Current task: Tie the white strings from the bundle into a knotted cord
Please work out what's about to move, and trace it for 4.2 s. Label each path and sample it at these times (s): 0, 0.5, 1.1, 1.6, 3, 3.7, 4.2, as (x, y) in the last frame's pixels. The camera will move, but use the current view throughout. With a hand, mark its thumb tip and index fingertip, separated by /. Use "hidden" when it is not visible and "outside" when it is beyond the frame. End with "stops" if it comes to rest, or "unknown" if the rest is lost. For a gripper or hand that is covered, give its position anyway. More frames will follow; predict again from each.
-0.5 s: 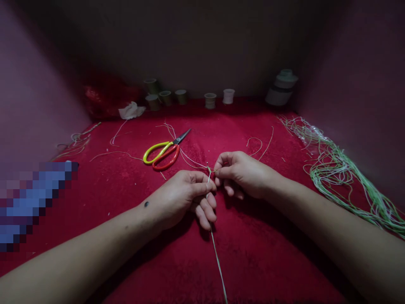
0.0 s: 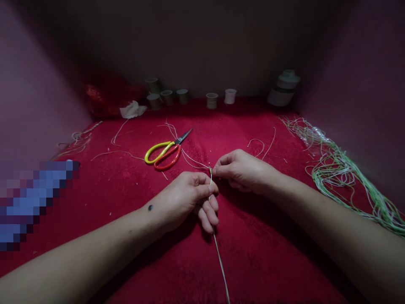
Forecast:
left hand: (219, 189)/(217, 191) (218, 189)/(217, 192) (219, 189)/(217, 192) (220, 189)/(217, 194) (220, 190)/(224, 181) (181, 193)/(179, 208) (202, 177)/(190, 187)
right hand: (212, 172)/(219, 179) (216, 172)/(220, 180) (216, 171)/(218, 177) (218, 172)/(218, 178) (221, 173)/(224, 178) (225, 174)/(231, 175) (229, 177)/(218, 175)

